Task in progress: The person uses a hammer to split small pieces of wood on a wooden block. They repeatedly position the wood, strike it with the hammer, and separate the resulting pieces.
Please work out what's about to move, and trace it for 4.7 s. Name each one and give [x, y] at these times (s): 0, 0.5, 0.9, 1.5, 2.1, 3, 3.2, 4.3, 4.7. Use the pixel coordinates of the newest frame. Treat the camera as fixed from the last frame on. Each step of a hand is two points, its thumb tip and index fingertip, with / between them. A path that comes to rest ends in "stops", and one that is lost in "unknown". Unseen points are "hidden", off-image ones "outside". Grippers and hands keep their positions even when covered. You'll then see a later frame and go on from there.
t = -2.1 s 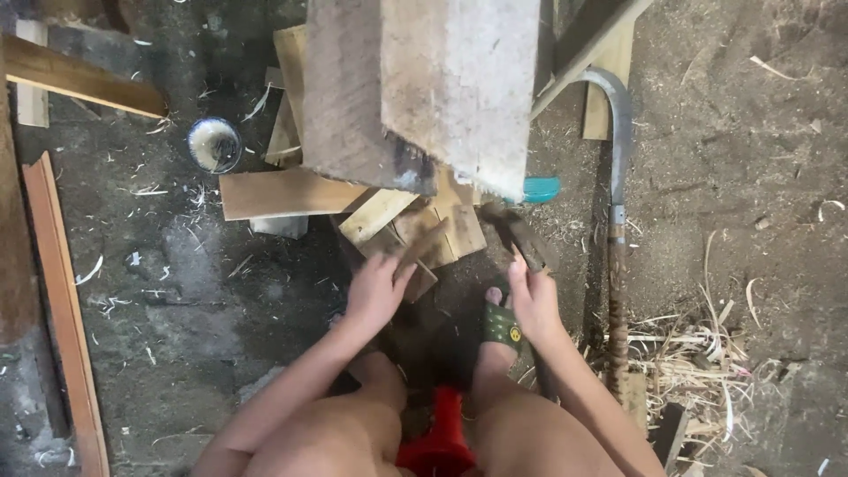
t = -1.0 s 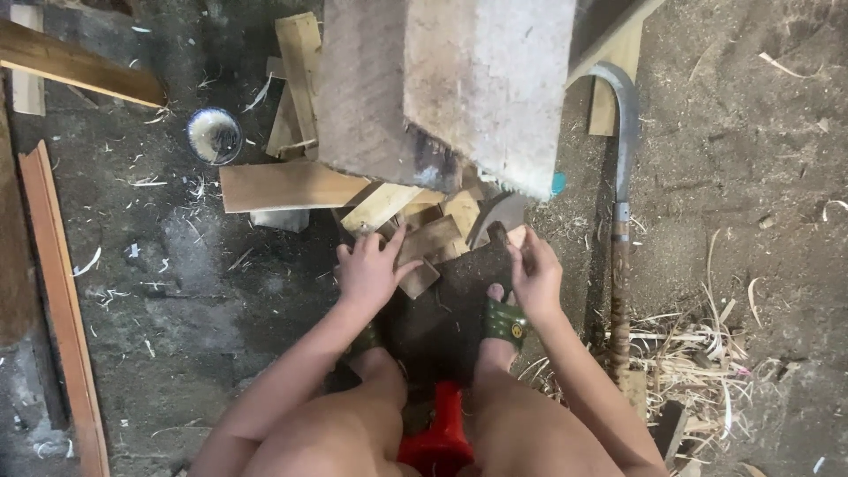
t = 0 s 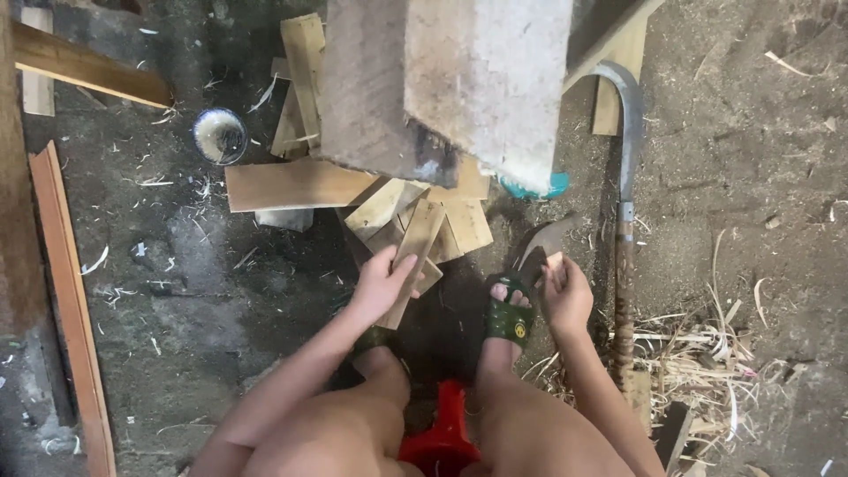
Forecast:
short thin wooden slat: [412, 260] [434, 253] [445, 260] [446, 263] [441, 269] [454, 288] stops
left hand: [415, 259]/[413, 269] [426, 265]/[416, 266] [427, 268]/[427, 262] [427, 282]/[428, 268] [442, 299]/[434, 251] [452, 319]/[448, 261] [448, 323]/[448, 263] [452, 320]/[451, 266] [450, 321]/[453, 270]
right hand: [543, 271]/[562, 261] [548, 264]/[565, 259] [479, 261]/[486, 247] [479, 252]/[483, 261] [484, 259]/[477, 272] [499, 296]/[490, 284] [496, 292]/[487, 286] [496, 282]/[497, 286] [501, 283]/[495, 286]

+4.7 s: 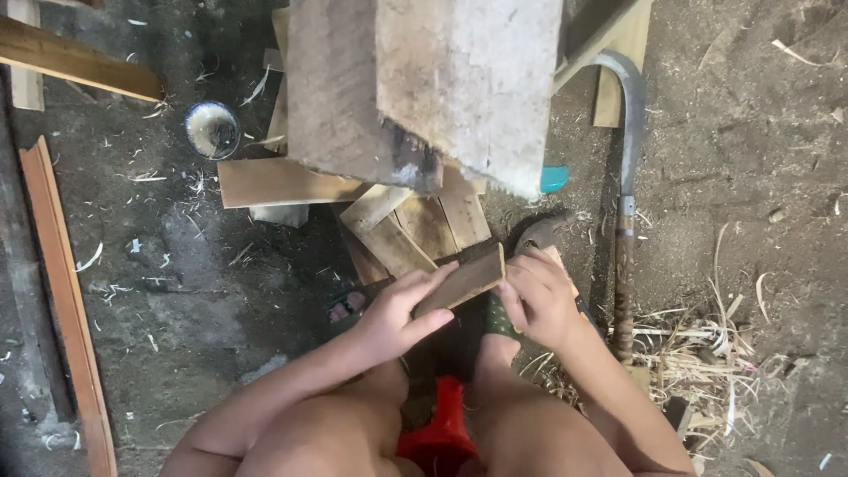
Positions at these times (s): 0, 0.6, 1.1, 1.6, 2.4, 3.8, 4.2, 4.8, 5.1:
claw hammer with black grip: [568, 282] [568, 282] [568, 282] [562, 277] [532, 275] [521, 260] [515, 261] [533, 259] [521, 257]
short thin wooden slat: [456, 281] [458, 284] [455, 282] [429, 248] [432, 248] [432, 249] [434, 248] stops
left hand: [451, 319]/[454, 265] [450, 323]/[452, 266] [451, 317]/[453, 267] [438, 278]/[407, 253] [442, 265]/[434, 244] [436, 271]/[434, 251] [440, 266]/[439, 256] [440, 265]/[439, 255] [444, 264]/[445, 251]
right hand: [504, 280]/[497, 283] [501, 286]/[492, 284] [499, 279]/[497, 287] [542, 271]/[565, 266] [506, 265]/[529, 252] [500, 252]/[524, 238] [491, 260]/[514, 242] [506, 252]/[532, 236] [496, 255]/[523, 240]

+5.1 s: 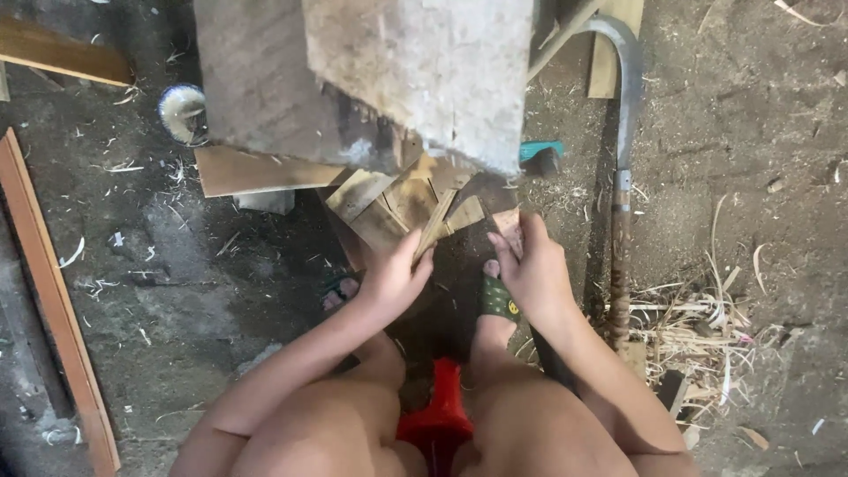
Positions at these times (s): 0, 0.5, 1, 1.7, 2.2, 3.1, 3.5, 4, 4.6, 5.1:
claw hammer with black grip: [514, 241] [510, 244] [502, 243] [516, 263] [539, 276] [536, 249] stops
short thin wooden slat: [429, 232] [431, 231] [427, 233] [416, 245] [406, 250] [400, 265] [400, 265] [405, 263] [402, 264] [431, 241]
left hand: [435, 250]/[436, 237] [434, 254]/[431, 245] [432, 256]/[425, 253] [424, 235]/[418, 241] [410, 234]/[399, 191] [425, 228]/[421, 228] [429, 240]/[421, 240] [437, 253]/[426, 228] [418, 231]/[410, 226] [440, 210]/[424, 213]
right hand: [489, 239]/[516, 223] [485, 244]/[512, 226] [482, 241]/[506, 226] [478, 258]/[505, 252] [497, 267]/[519, 266] [509, 235]/[524, 224] [461, 247]/[463, 239] [439, 232]/[439, 220] [438, 235]/[450, 216] [428, 278]/[454, 216]

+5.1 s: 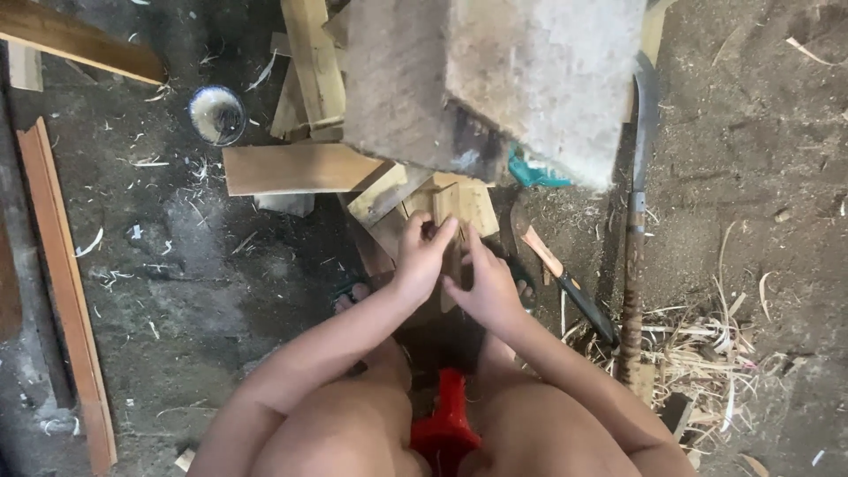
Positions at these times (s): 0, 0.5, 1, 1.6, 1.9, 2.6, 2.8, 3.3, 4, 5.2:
short thin wooden slat: [449, 248] [495, 233] [469, 210] [464, 208] [463, 209] [466, 208] [466, 208] [455, 210] [452, 207] [379, 212]
L-shaped wooden block and slat assembly: [387, 205] [401, 211] [407, 213] [409, 213] [408, 215] [406, 221] [406, 221] [390, 222] [383, 221] [395, 200]
left hand: [461, 218]/[444, 220] [425, 214]/[417, 180] [408, 205]/[415, 176] [407, 204]/[412, 181] [415, 205]/[410, 182] [441, 190]/[425, 183] [441, 196]/[419, 182] [416, 199]/[412, 179] [412, 209]/[405, 167] [354, 218]/[359, 237]
right hand: [444, 283]/[472, 225] [486, 222]/[488, 187] [468, 229]/[472, 191] [465, 234]/[468, 196] [465, 233]/[467, 196] [468, 232]/[469, 197] [468, 233]/[468, 197] [452, 247]/[457, 208] [451, 248]/[458, 208] [387, 261]/[390, 218]

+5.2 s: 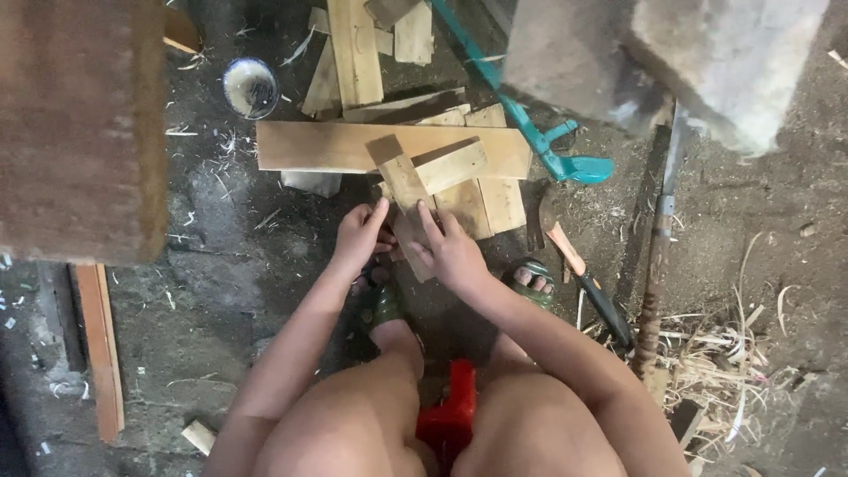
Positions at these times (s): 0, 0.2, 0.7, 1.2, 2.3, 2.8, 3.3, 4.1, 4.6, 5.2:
short thin wooden slat: [411, 196] [426, 192] [489, 185] stops
L-shaped wooden block and slat assembly: [432, 184] [414, 200] [416, 197] [426, 208] stops
left hand: [383, 201]/[384, 221] [389, 205]/[385, 214] [388, 211]/[382, 212] [372, 189]/[358, 191] [468, 149]/[478, 139] [465, 149]/[457, 137] [467, 155]/[459, 148] stops
right hand: [414, 247]/[422, 203] [426, 246]/[439, 201] [474, 225]/[494, 188] [476, 224]/[489, 188] [476, 228]/[488, 191] [474, 232]/[484, 193] [475, 232]/[486, 193] [475, 230]/[486, 193] [479, 230]/[490, 192] [481, 228]/[493, 190]

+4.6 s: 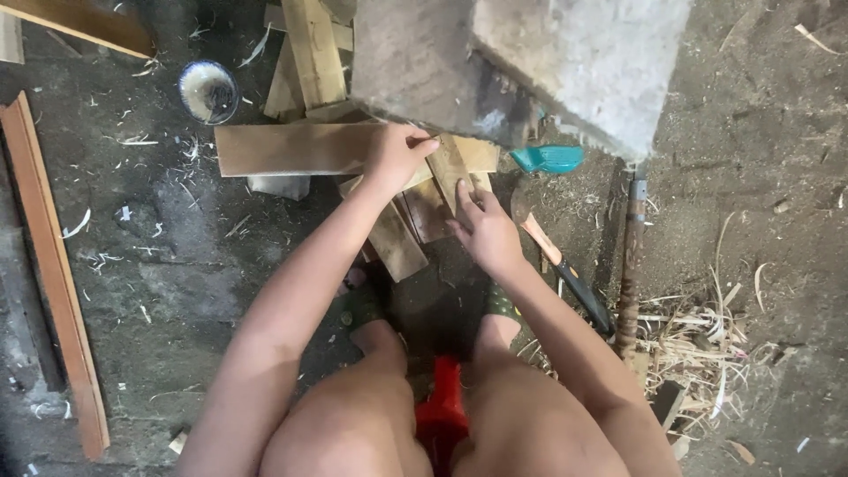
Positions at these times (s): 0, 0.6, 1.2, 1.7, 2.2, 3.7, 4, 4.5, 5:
claw hammer with black grip: [550, 250] [550, 250] [550, 250] [550, 250] [550, 250] [536, 234] [517, 219] [513, 225] [503, 225]
short thin wooden slat: [453, 182] [454, 182] [454, 183] [456, 181] [455, 188] [457, 205] stops
L-shaped wooden block and slat assembly: [392, 208] [392, 208] [395, 199] [397, 197] [385, 195] stops
left hand: [436, 147]/[427, 140] [434, 145]/[427, 141] [438, 149]/[420, 147] [439, 147]/[424, 145] [432, 178]/[431, 198] [441, 191]/[445, 203] stops
right hand: [450, 226]/[458, 186] [452, 224]/[461, 184] [456, 224]/[460, 183] [458, 221]/[461, 180] [452, 224]/[460, 181] [524, 243]/[539, 244] [510, 230]/[524, 232] [504, 237]/[518, 241] [495, 238]/[507, 235]

